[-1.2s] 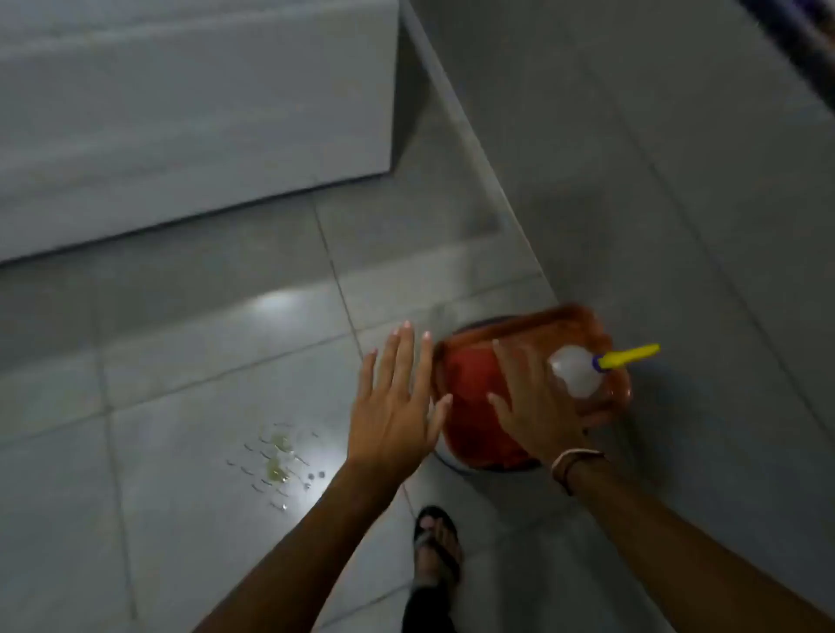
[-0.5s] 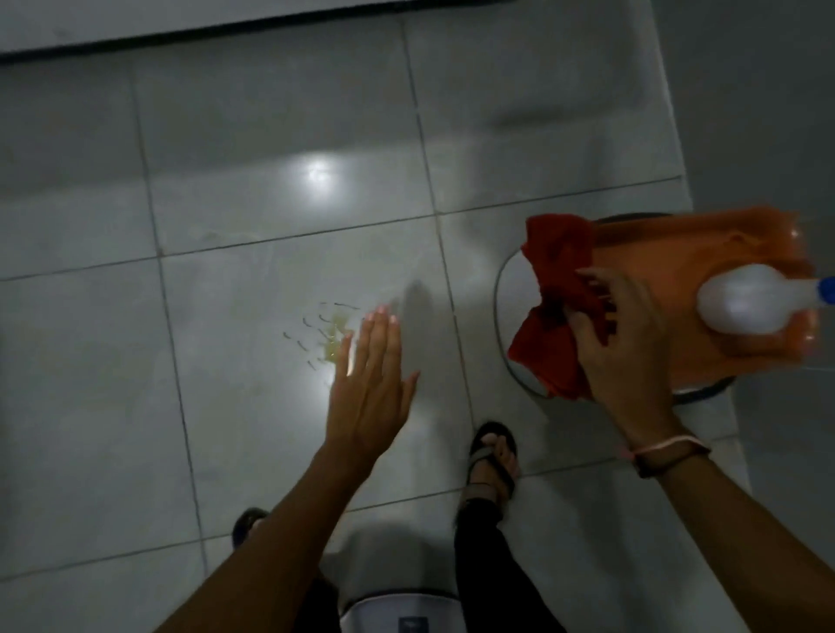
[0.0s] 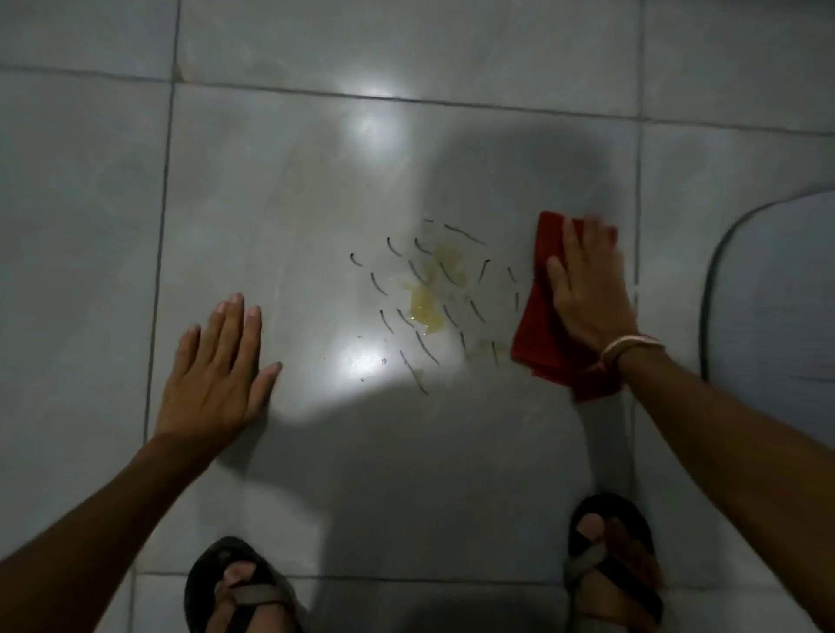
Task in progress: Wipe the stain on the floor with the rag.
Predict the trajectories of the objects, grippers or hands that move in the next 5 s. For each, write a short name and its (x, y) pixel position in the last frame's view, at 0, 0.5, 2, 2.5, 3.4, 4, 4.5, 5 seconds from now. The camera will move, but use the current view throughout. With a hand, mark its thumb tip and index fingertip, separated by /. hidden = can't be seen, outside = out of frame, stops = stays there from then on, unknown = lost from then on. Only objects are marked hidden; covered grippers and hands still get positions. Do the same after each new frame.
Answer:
red rag: (566, 305) (368, 353) (507, 304) (546, 337) (376, 329) (421, 398) (376, 379) (405, 365)
left hand: (274, 365)/(246, 311) (258, 359)/(238, 311) stops
right hand: (552, 256)/(575, 221) (316, 368)/(300, 321) (453, 296)/(470, 232) (507, 322)/(498, 272) (329, 340)/(306, 291) (378, 410)/(354, 364) (330, 397)/(300, 357) (356, 375)/(334, 329)

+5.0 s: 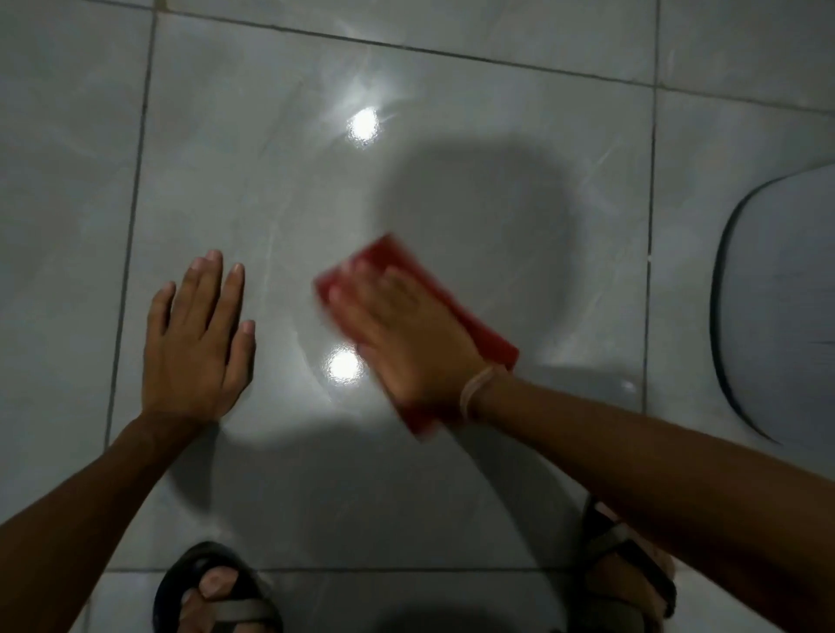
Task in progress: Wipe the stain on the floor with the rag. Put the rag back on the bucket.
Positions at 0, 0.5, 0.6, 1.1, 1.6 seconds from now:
red rag: (414, 334) (445, 370) (484, 355) (483, 283) hidden
left hand: (243, 321)/(224, 266) (245, 321)/(225, 264) (246, 318)/(226, 261) (250, 321)/(230, 266) outside
right hand: (360, 342)/(337, 290) (396, 379)/(371, 329) (446, 383)/(405, 349) (469, 282)/(437, 228) unknown

